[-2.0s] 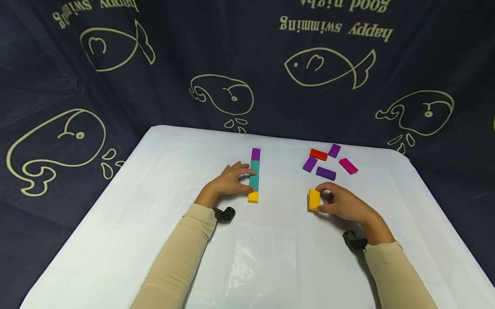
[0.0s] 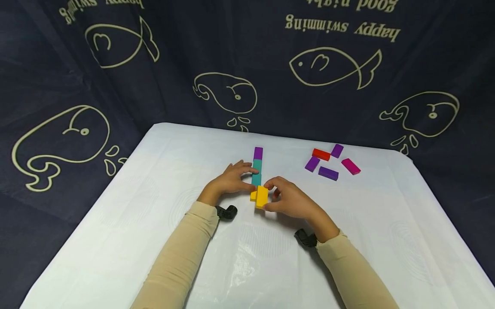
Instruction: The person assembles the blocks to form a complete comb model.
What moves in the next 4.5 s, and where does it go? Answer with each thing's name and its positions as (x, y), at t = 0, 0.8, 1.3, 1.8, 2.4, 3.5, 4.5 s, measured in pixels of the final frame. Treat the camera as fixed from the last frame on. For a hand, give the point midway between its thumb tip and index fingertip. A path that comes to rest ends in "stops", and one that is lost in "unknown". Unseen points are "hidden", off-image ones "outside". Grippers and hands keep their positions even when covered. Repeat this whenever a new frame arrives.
yellow block: (261, 197) (256, 211) stops
right hand: (264, 199) (259, 210) (257, 212) (256, 213) (257, 210) (332, 172) (323, 175)

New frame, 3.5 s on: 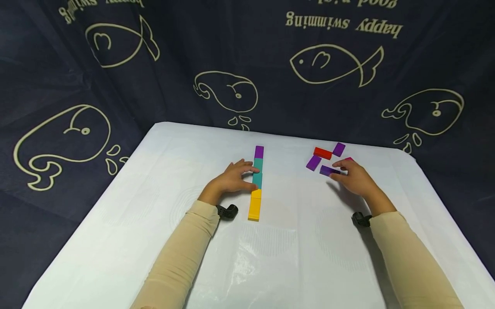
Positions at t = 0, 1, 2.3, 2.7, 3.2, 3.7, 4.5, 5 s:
dark violet block: (329, 172) (323, 175) (322, 178) (322, 179) (320, 179) (315, 180) (291, 191) (277, 204)
right hand: (333, 171) (324, 174) (326, 178) (325, 179) (323, 179) (318, 181) (294, 194) (278, 206)

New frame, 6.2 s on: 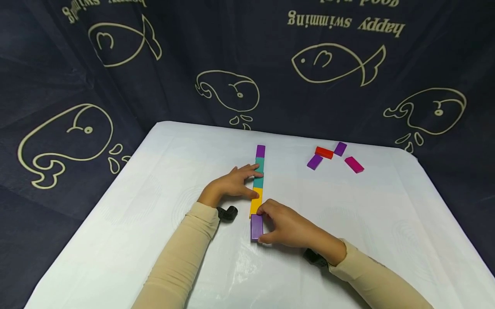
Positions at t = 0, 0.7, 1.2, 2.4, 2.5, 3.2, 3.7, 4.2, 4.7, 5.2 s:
purple block: (315, 161) (315, 161) (315, 161) (315, 161) (315, 161) (314, 162) (312, 163) (304, 157) (289, 152) (277, 150)
right hand: (258, 229) (255, 235) (255, 233) (306, 172) (311, 168) (319, 161) (317, 164) (310, 157) (293, 152) (282, 151)

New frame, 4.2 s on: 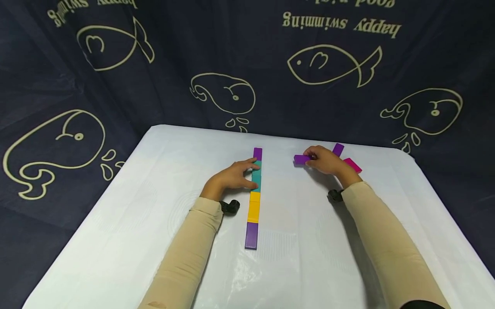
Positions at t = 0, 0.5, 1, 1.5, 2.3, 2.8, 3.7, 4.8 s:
purple block: (302, 160) (286, 155) (274, 153) (272, 154) stops
right hand: (307, 159) (290, 155) (278, 153) (275, 153) (273, 153) (272, 152) (312, 147) (325, 153)

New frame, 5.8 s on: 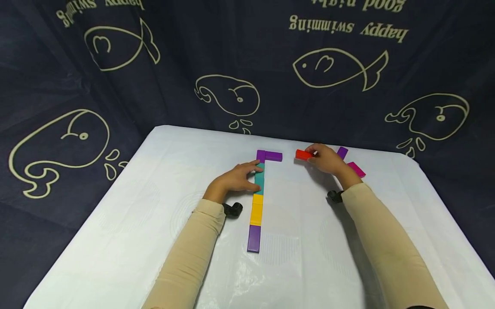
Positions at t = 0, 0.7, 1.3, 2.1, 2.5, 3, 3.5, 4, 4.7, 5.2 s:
red block: (304, 155) (287, 162) (277, 165) (272, 168) stops
right hand: (309, 156) (291, 162) (282, 165) (276, 167) stops

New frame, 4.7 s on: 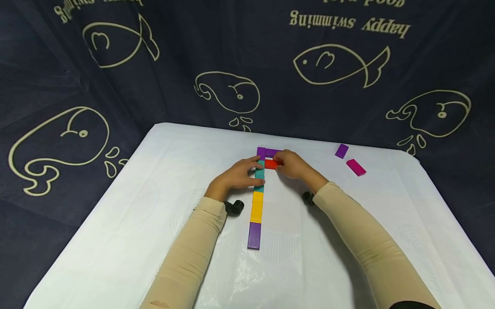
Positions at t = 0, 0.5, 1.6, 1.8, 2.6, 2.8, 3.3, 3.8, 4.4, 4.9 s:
right hand: (277, 164) (276, 164) (277, 164) (277, 165) (308, 156) (325, 154) (344, 151) (340, 150) (338, 154) (337, 155)

